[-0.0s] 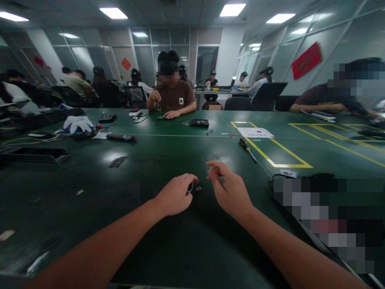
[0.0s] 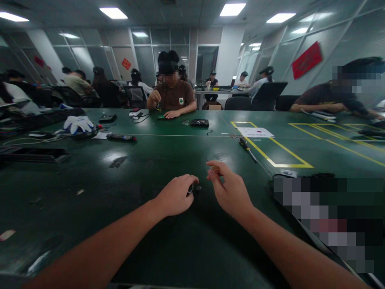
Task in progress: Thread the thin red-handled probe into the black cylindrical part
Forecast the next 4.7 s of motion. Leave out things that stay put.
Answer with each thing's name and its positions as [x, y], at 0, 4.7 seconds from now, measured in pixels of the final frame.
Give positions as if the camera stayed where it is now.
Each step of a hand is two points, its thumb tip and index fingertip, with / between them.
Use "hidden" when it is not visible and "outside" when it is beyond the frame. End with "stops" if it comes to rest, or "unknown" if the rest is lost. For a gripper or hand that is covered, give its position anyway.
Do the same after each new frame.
right hand: [211, 172]/[206, 164] [198, 182]/[196, 166]

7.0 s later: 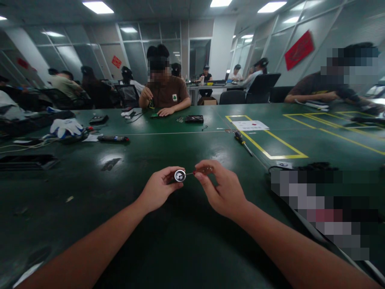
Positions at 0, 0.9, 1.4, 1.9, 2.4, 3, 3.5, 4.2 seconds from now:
left hand: [184, 185]/[184, 170] [181, 182]/[182, 168] stops
right hand: [198, 173]/[194, 168] [199, 174]/[196, 170] [197, 175]/[193, 170] [197, 172]/[191, 177] [202, 160]/[198, 163] [204, 160]/[199, 161] [203, 163]/[199, 161] [202, 165]/[198, 164]

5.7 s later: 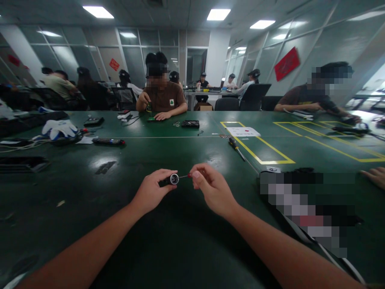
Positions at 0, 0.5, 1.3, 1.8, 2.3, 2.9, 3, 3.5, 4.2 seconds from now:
right hand: [193, 171]/[190, 175] [196, 165]/[192, 167] [197, 167]/[193, 166] [195, 169]/[190, 168] [193, 173]/[188, 169] [195, 167]/[194, 167] [195, 167]/[193, 165] [195, 167]/[194, 166] [199, 163]/[196, 164]

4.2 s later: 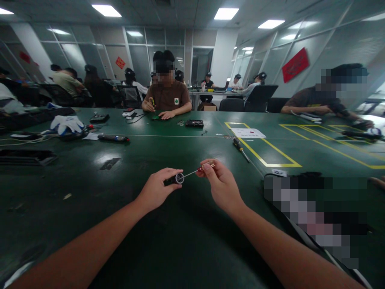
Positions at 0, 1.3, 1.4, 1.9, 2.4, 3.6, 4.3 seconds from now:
thin red-handled probe: [198, 171] [188, 185] [189, 185] [196, 174] [196, 171] [195, 174] [203, 176]
right hand: [204, 163]/[201, 165] [190, 189]/[184, 183] [190, 189]/[184, 184] [205, 163]/[195, 172] [200, 166]/[197, 167] [200, 168]/[194, 173] [209, 159]/[203, 168]

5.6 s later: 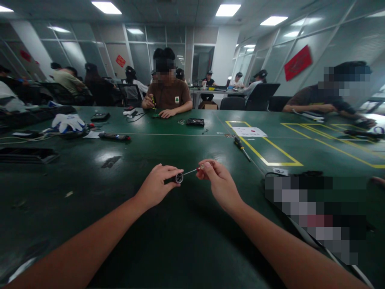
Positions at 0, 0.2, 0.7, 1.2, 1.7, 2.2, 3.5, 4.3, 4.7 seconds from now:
thin red-handled probe: [198, 169] [206, 167] [198, 170] [197, 169] [197, 172] [199, 171] [197, 169] [196, 171] [192, 172]
right hand: [204, 161]/[199, 165] [212, 156]/[207, 163] [203, 164]/[199, 164] [202, 166]/[197, 166] [206, 164]/[198, 171] [208, 160]/[201, 169] [203, 161]/[199, 165] [202, 165]/[197, 166] [197, 171]/[193, 169]

